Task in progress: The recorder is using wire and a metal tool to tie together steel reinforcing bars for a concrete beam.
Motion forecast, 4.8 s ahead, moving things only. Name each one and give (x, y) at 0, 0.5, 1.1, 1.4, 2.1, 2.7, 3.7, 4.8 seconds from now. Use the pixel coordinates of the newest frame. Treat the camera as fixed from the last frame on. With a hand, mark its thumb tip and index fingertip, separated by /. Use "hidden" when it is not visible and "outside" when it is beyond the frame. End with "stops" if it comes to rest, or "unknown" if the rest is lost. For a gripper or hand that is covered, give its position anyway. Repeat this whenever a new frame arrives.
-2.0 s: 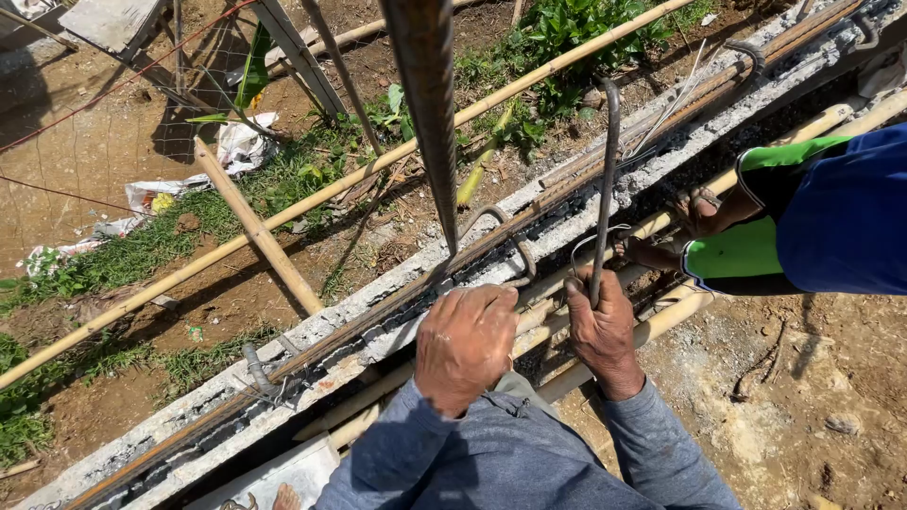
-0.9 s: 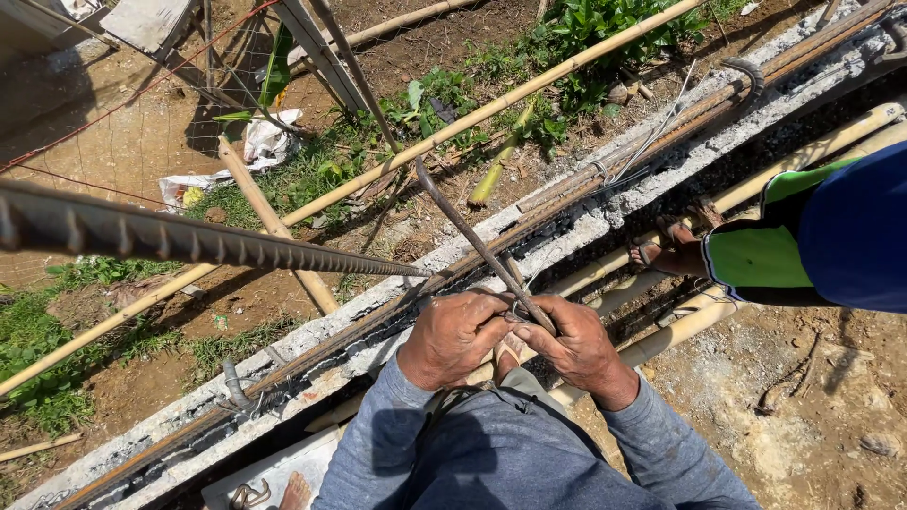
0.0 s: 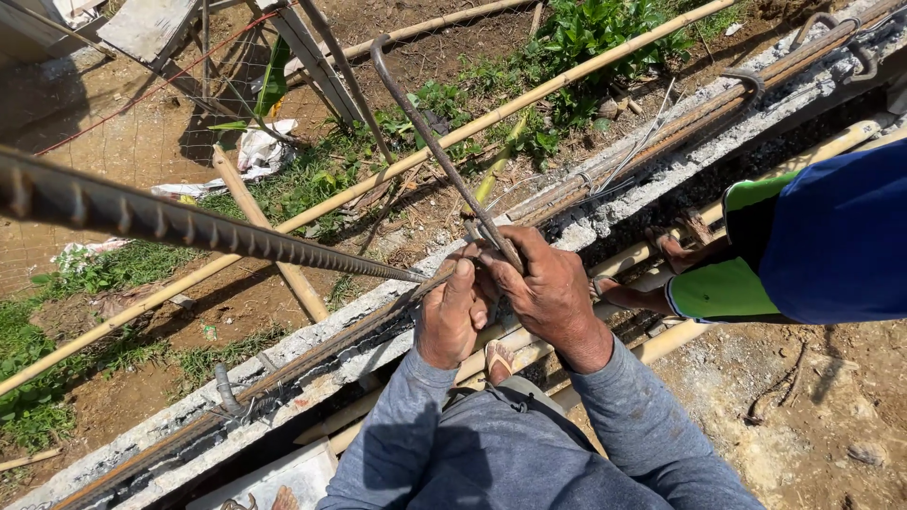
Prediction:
hooked metal tying tool: (451, 170) (421, 173) (432, 168) (434, 166) (431, 160) (486, 221) (504, 318) (517, 194)
small bent steel stirrup: (475, 238) (465, 241) (454, 245) (459, 235) (473, 229) (481, 247) (476, 257) (493, 232)
thin tie wire: hidden hidden hidden hidden hidden (532, 299) (533, 379) hidden
left hand: (457, 264)/(482, 252) (447, 267)/(471, 256) (488, 286)/(491, 259) (488, 276)/(485, 247) (481, 265)/(479, 253) (484, 267)/(478, 283) (475, 269)/(469, 273) (508, 250)/(504, 248)
right hand: (488, 259)/(495, 233) (470, 259)/(476, 233) (475, 256)/(480, 230) (487, 255)/(485, 231) (479, 249)/(485, 223) (530, 323)/(533, 307) (538, 392)/(548, 389) (535, 272)/(550, 260)

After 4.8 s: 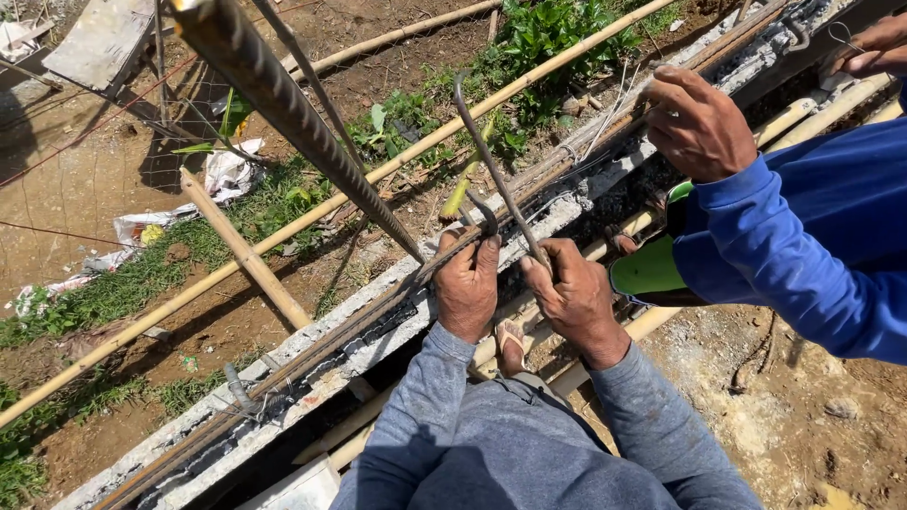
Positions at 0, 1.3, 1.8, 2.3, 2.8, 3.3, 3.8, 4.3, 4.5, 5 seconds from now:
hooked metal tying tool: (502, 187) (454, 164) (474, 139) (534, 137) (483, 166) (475, 149) (506, 130) (399, 169) (421, 204) (411, 201)
small bent steel stirrup: (485, 217) (487, 218) (471, 223) (470, 224) (466, 227) (480, 215) (476, 221) (470, 228) (474, 227) (460, 227)
thin tie wire: hidden hidden hidden hidden hidden (503, 206) (491, 185) hidden hidden hidden
left hand: (497, 240)/(493, 241) (496, 232)/(475, 205) (488, 217)/(472, 206) (487, 214)/(470, 205) (479, 222)/(466, 211) (487, 273)/(468, 248) (500, 238)/(488, 222) (494, 240)/(485, 235) (491, 241)/(462, 231) (482, 242)/(479, 246)
right hand: (525, 261)/(539, 248) (494, 242)/(500, 220) (511, 226)/(504, 210) (542, 225)/(545, 219) (502, 244)/(512, 220) (516, 224)/(514, 211) (520, 217)/(521, 202) (485, 205)/(497, 190) (495, 215)/(500, 200) (490, 215)/(490, 194)

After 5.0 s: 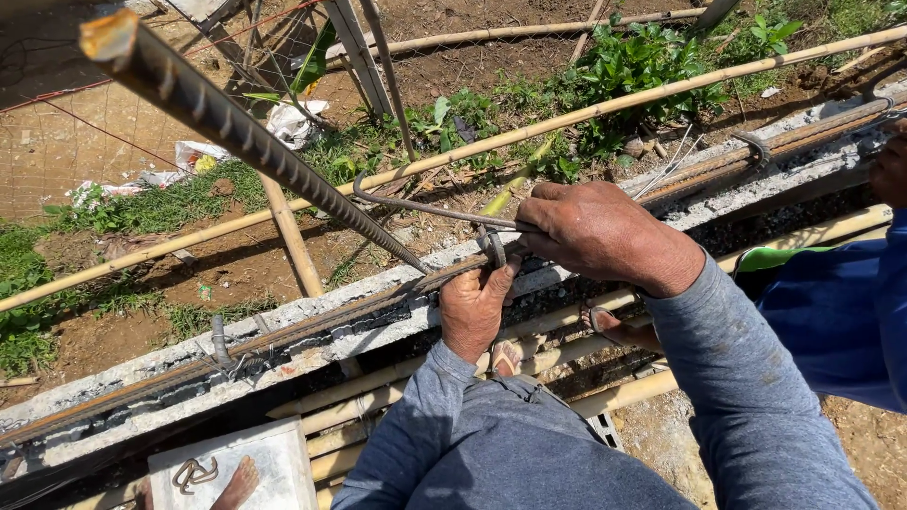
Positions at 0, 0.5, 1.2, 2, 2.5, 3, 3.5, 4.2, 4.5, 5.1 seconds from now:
hooked metal tying tool: (453, 214) (450, 212) (436, 213) (440, 213) (421, 232) (428, 233) (435, 246) (436, 227) (435, 222) (439, 231)
left hand: (513, 268)/(508, 271) (509, 262)/(507, 257) (510, 267)/(506, 266) (511, 273)/(501, 289) (508, 272)/(503, 277) (511, 271)/(503, 265) (504, 264)/(499, 259) (505, 267)/(499, 255) (501, 259)/(496, 252) (512, 271)/(500, 265)
right hand: (528, 247)/(533, 226) (514, 218)/(524, 203) (515, 226)/(526, 208) (516, 227)/(511, 208) (512, 242)/(521, 225) (512, 237)/(517, 222) (511, 250)/(517, 236) (505, 249)/(508, 226) (508, 257)/(509, 231) (510, 264)/(513, 235)

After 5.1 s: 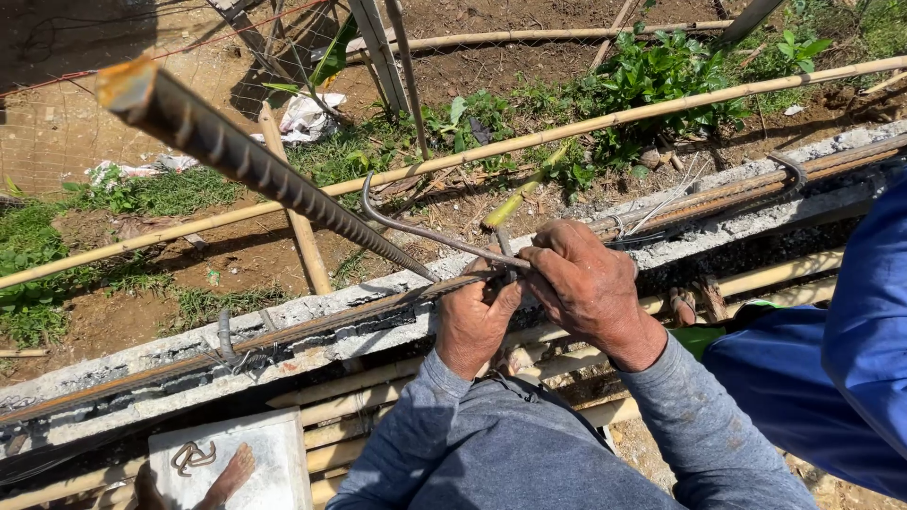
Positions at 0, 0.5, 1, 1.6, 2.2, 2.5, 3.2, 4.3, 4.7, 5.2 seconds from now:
hooked metal tying tool: (451, 242) (446, 248) (449, 244) (452, 237) (655, 310) (495, 285) (616, 287) (607, 220) (657, 210) (631, 212)
thin tie wire: (478, 223) (478, 223) (478, 223) (478, 223) (478, 223) (524, 228) (524, 244) (536, 242) (530, 245) (523, 250)
left hand: (522, 286)/(510, 278) (517, 300)/(487, 274) (512, 295)/(500, 270) (510, 291)/(503, 268) (516, 289)/(521, 262) (519, 299)/(526, 266) (521, 301)/(528, 267) (520, 291)/(530, 262) (526, 288)/(531, 258) (522, 282)/(526, 255)
right hand: (521, 280)/(525, 252) (521, 283)/(524, 263) (517, 280)/(522, 259) (518, 282)/(523, 258) (600, 296)/(590, 279) (529, 293)/(533, 241) (555, 301)/(552, 317) (538, 274)/(526, 232) (547, 271)/(549, 229) (532, 265)/(531, 210)

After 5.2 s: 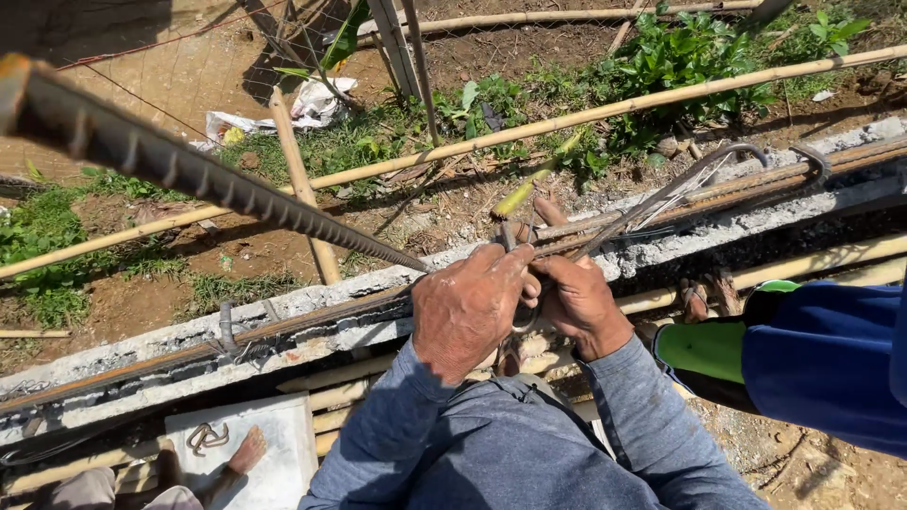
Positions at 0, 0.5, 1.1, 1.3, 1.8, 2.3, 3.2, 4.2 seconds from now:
hooked metal tying tool: (645, 205) (602, 197) (579, 218) (563, 254) (595, 244) (593, 239) (578, 251) (539, 254)
small bent steel stirrup: (509, 238) (517, 235) (521, 232) (521, 238) (524, 239) (523, 234) (520, 259) (520, 259)
thin tie wire: (530, 244) (534, 241) (532, 247) (533, 248) (536, 250) (536, 247) (515, 270) (514, 273)
left hand: (528, 277)/(533, 249) (523, 269)/(530, 244) (528, 270)/(526, 243) (518, 275)/(527, 242) (530, 273)/(528, 243) (532, 269)/(529, 239) (498, 318)/(483, 286) (506, 287)/(515, 306)
right hand: (540, 259)/(540, 202) (534, 258)/(524, 259) (531, 277)/(529, 267) (532, 274)/(530, 266) (531, 266)/(526, 278) (534, 274)/(532, 278) (531, 283)/(530, 270) (525, 284)/(522, 273)

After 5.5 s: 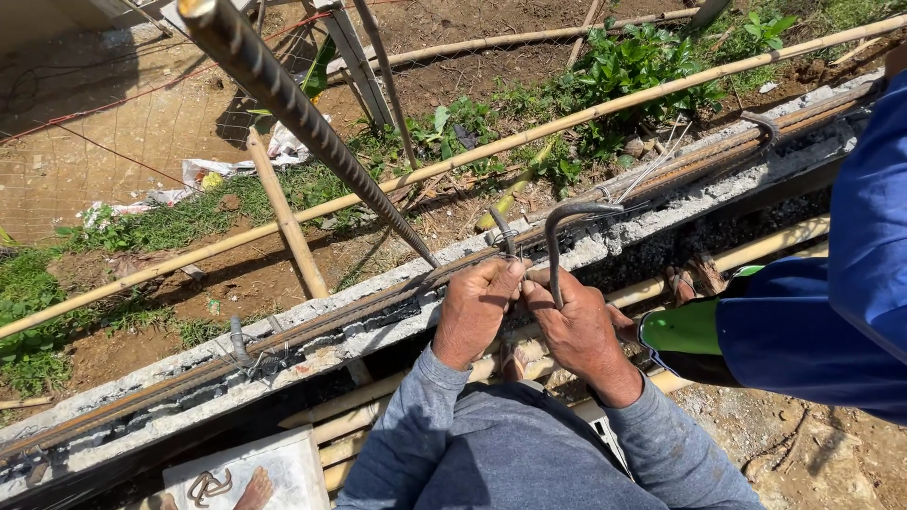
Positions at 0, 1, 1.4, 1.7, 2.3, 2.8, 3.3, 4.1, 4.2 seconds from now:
hooked metal tying tool: (554, 255) (555, 337) (558, 343) (566, 337) (579, 335) (605, 328) (615, 334) (574, 354) (576, 357)
left hand: (518, 264)/(525, 273) (526, 269)/(532, 284) (526, 272)/(532, 282) (527, 273)/(537, 280) (521, 276)/(532, 285) (519, 273)/(528, 276) (516, 269)/(530, 277) (505, 268)/(531, 265) (509, 269)/(539, 259)
right hand: (527, 284)/(525, 282) (581, 390)/(582, 372) (576, 385)/(586, 353) (585, 387)/(592, 354) (609, 400)/(618, 350) (665, 420)/(672, 379) (653, 382)/(626, 402) (602, 407)/(570, 440) (599, 408)/(572, 443)

